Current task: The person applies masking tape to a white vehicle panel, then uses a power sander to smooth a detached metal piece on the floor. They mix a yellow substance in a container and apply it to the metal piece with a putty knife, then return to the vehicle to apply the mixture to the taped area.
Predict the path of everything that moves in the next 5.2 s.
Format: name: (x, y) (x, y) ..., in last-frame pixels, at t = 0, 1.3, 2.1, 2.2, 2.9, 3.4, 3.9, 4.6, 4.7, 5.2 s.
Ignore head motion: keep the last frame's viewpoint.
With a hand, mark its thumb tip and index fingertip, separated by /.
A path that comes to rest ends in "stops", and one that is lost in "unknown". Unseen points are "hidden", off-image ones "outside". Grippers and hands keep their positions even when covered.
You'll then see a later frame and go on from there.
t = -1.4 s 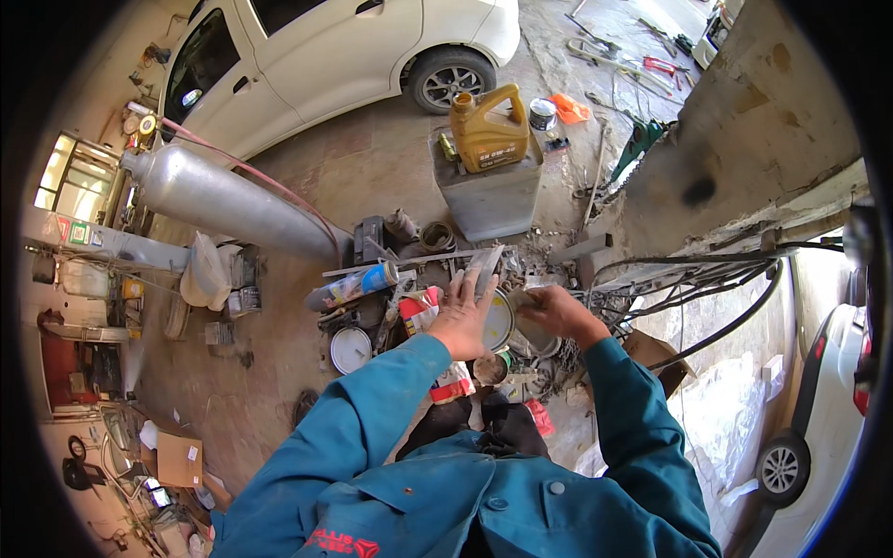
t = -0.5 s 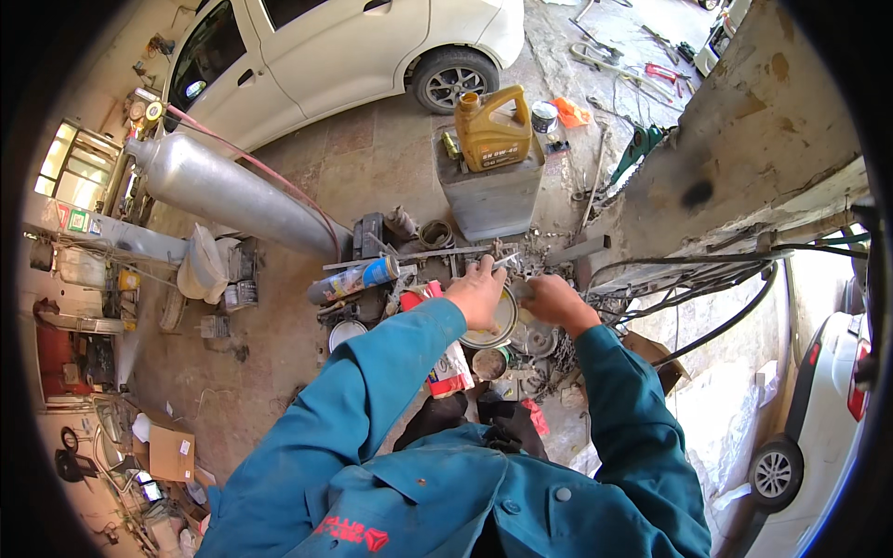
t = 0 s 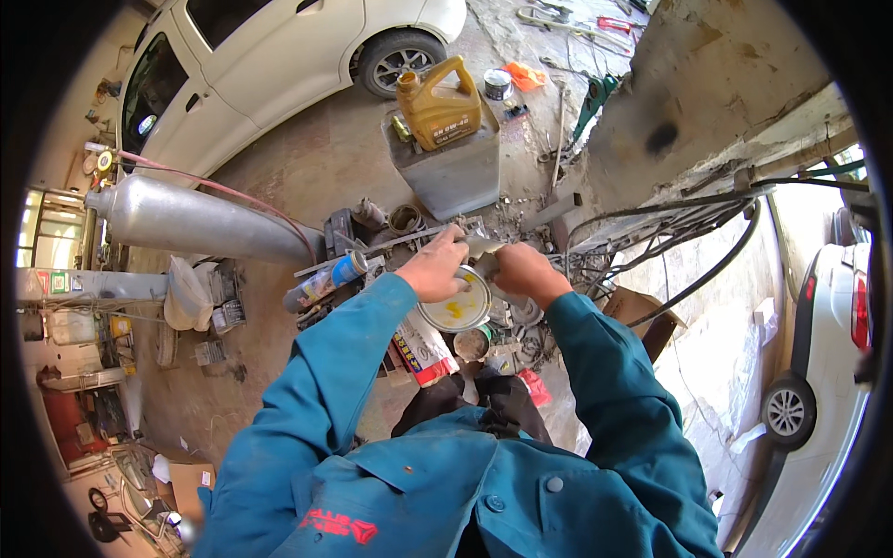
round metal can lid: (456, 301) (348, 339) stops
long metal putty scraper: (467, 237) (365, 306) (419, 272) (426, 268) (423, 281) (390, 288) (404, 296) (380, 332) (378, 335) (368, 327)
short metal putty scraper: (487, 261) (477, 273) hidden hidden (461, 289) (484, 305) (467, 286) (424, 332) (428, 336) (453, 300)
left hand: (465, 287)/(460, 262) (394, 349)/(364, 321) unknown
right hand: (496, 276)/(501, 269) (490, 281)/(479, 267) (476, 292)/(473, 287) (477, 293)/(476, 288) (461, 293)/(461, 285) (487, 301)/(487, 288) (480, 311)/(482, 281) (448, 354)/(420, 344) (449, 355)/(422, 346) (462, 331)/(464, 298)

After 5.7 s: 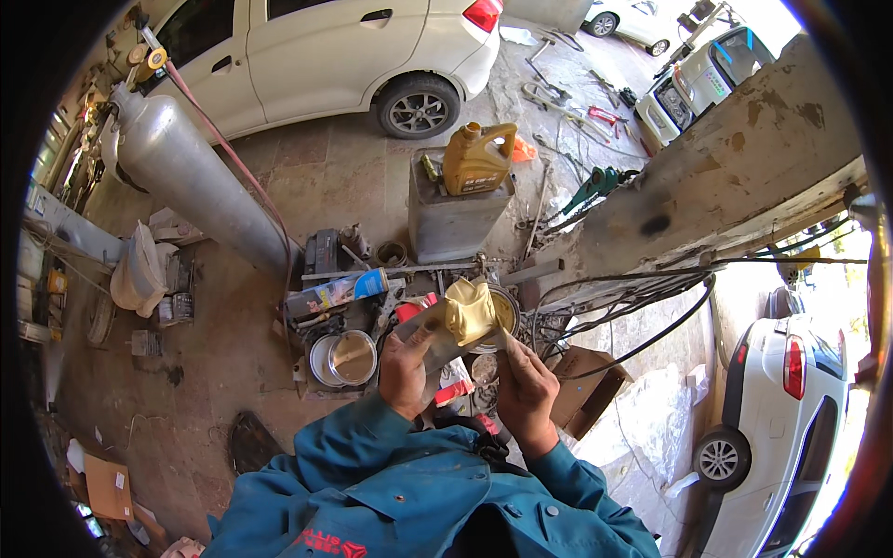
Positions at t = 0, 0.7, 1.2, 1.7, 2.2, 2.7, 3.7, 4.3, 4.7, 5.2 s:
round metal can lid: (353, 357) (353, 357) (355, 352) (366, 349) (493, 312) stops
long metal putty scraper: (441, 328) (398, 324) (333, 399) (299, 418) (330, 368) (329, 375) (358, 368) (517, 458) (532, 469) (504, 459)
short metal putty scraper: (501, 329) (490, 340) (323, 359) (290, 381) (333, 328) (332, 339) (372, 334) (549, 436) (562, 452) (534, 438)
tube of yellow hardener: (399, 374) (399, 374) (399, 374) (399, 374) (399, 374) (399, 374) (466, 376) (563, 515) (562, 532) (525, 515)
left hand: (430, 320)/(448, 304) (378, 333)/(389, 309) (311, 406)/(316, 381) (281, 425)/(284, 405) (308, 370)/(315, 351) (305, 384)/(314, 364) (335, 368)/(350, 347) (507, 448)/(522, 437) (523, 454)/(529, 451) (489, 445)/(497, 438)
right hand: (499, 358)/(499, 334) (501, 357)/(500, 341) (372, 367)/(366, 359) (377, 344)/(383, 330) (485, 342)/(486, 337) (481, 336)/(490, 314) (452, 397)/(452, 380) (562, 503)/(545, 501) (559, 519)/(546, 513) (519, 507)/(505, 504)

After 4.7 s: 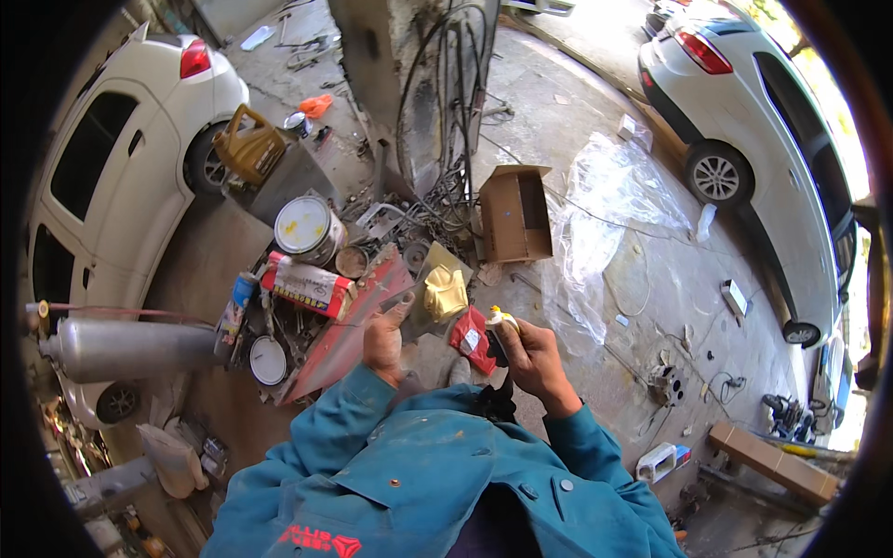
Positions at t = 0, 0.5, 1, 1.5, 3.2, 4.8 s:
long metal putty scraper: (434, 301) (402, 314) (394, 322) (368, 320) (458, 306) (693, 154)
short metal putty scraper: (446, 262) (409, 273) (398, 281) (365, 282) (551, 321) (735, 166)
tube of yellow hardener: (500, 336) (416, 344) (399, 351) (395, 350) (325, 333) hidden
left hand: (404, 294)/(415, 288) (373, 313)/(381, 302) (364, 322)/(369, 309) (340, 324)/(350, 314) (426, 300)/(449, 290) (681, 133)/(684, 141)
right hand: (499, 326)/(487, 332) (425, 344)/(424, 352) (408, 342)/(405, 359) (410, 354)/(408, 359) (561, 325)/(555, 309) (735, 179)/(736, 165)

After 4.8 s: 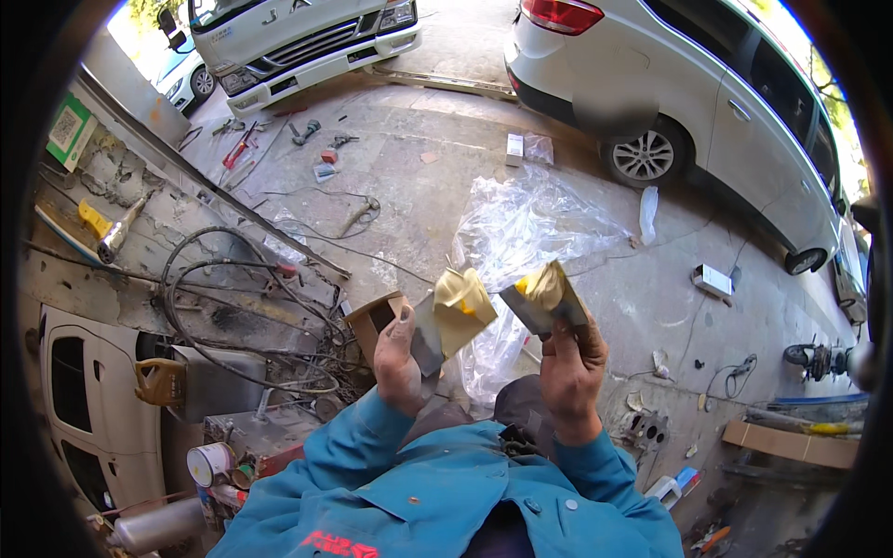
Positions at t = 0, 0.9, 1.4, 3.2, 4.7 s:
long metal putty scraper: (449, 319) (489, 143) (450, 85) (382, 5) (369, 7)
short metal putty scraper: (544, 300) (518, 150) (479, 86) (403, 1) (387, 0)
left hand: (401, 310)/(433, 297) (457, 140)/(473, 142) (444, 84)/(442, 89) (369, 5)/(379, 10) (359, 6)/(363, 14)
right hand: (545, 332)/(545, 299) (535, 175)/(516, 151) (484, 87)/(474, 82) (413, 7)/outside (395, 5)/outside

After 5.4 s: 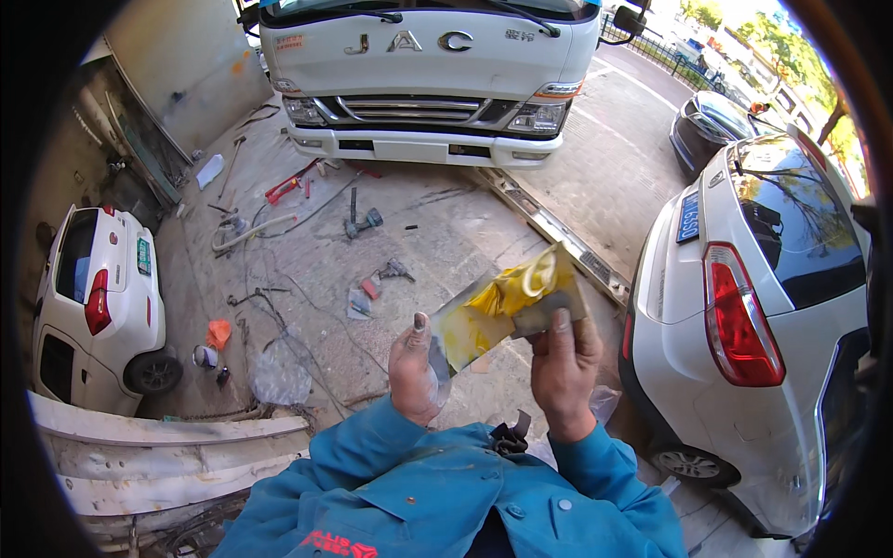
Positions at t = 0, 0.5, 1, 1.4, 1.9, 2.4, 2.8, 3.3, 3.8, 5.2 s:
long metal putty scraper: (470, 325) (456, 320) (469, 316) (436, 314) (449, 322) (452, 310) (424, 297) (439, 318) (428, 297) (443, 325)
short metal putty scraper: (546, 293) (495, 318) (485, 328) (519, 312) (520, 308) (490, 312) (463, 343) (489, 324) (466, 350) (528, 298)
left hand: (411, 313)/(448, 301) (409, 312)/(450, 304) (450, 342)/(455, 315) (387, 310)/(422, 302) (404, 313)/(438, 299) (415, 320)/(431, 302) (386, 309)/(415, 293) (389, 308)/(429, 293) (380, 306)/(408, 293) (389, 313)/(427, 300)
right hand: (552, 321)/(550, 283) (498, 357)/(481, 329) (500, 351)/(491, 324) (528, 345)/(526, 315) (521, 348)/(515, 314) (502, 347)/(495, 316) (495, 356)/(479, 332) (500, 341)/(486, 313) (489, 363)/(475, 338) (539, 325)/(540, 286)

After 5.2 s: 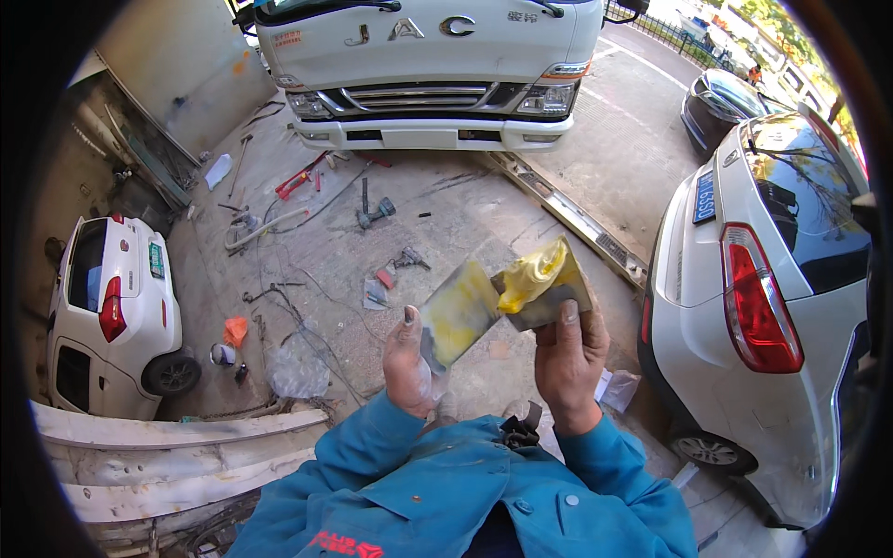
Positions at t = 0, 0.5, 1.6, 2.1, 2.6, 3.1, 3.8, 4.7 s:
long metal putty scraper: (458, 315) (454, 307) (471, 318) (459, 293) (463, 297) (474, 313) (486, 382) (474, 327)
short metal putty scraper: (544, 286) (523, 294) (524, 290) (484, 305) (479, 318) (542, 285) (514, 338) (515, 325)
left hand: (400, 306)/(440, 291) (399, 302)/(440, 291) (415, 310)/(455, 298) (403, 297)/(452, 287) (440, 325)/(452, 296) (417, 299)/(464, 288) (462, 336)/(473, 349) (434, 312)/(465, 307)
right hand: (556, 314)/(556, 273) (521, 332)/(503, 305) (519, 318)/(520, 281) (489, 345)/(463, 319) (496, 341)/(483, 314) (535, 311)/(540, 272) (529, 322)/(517, 330) (522, 350)/(521, 319)

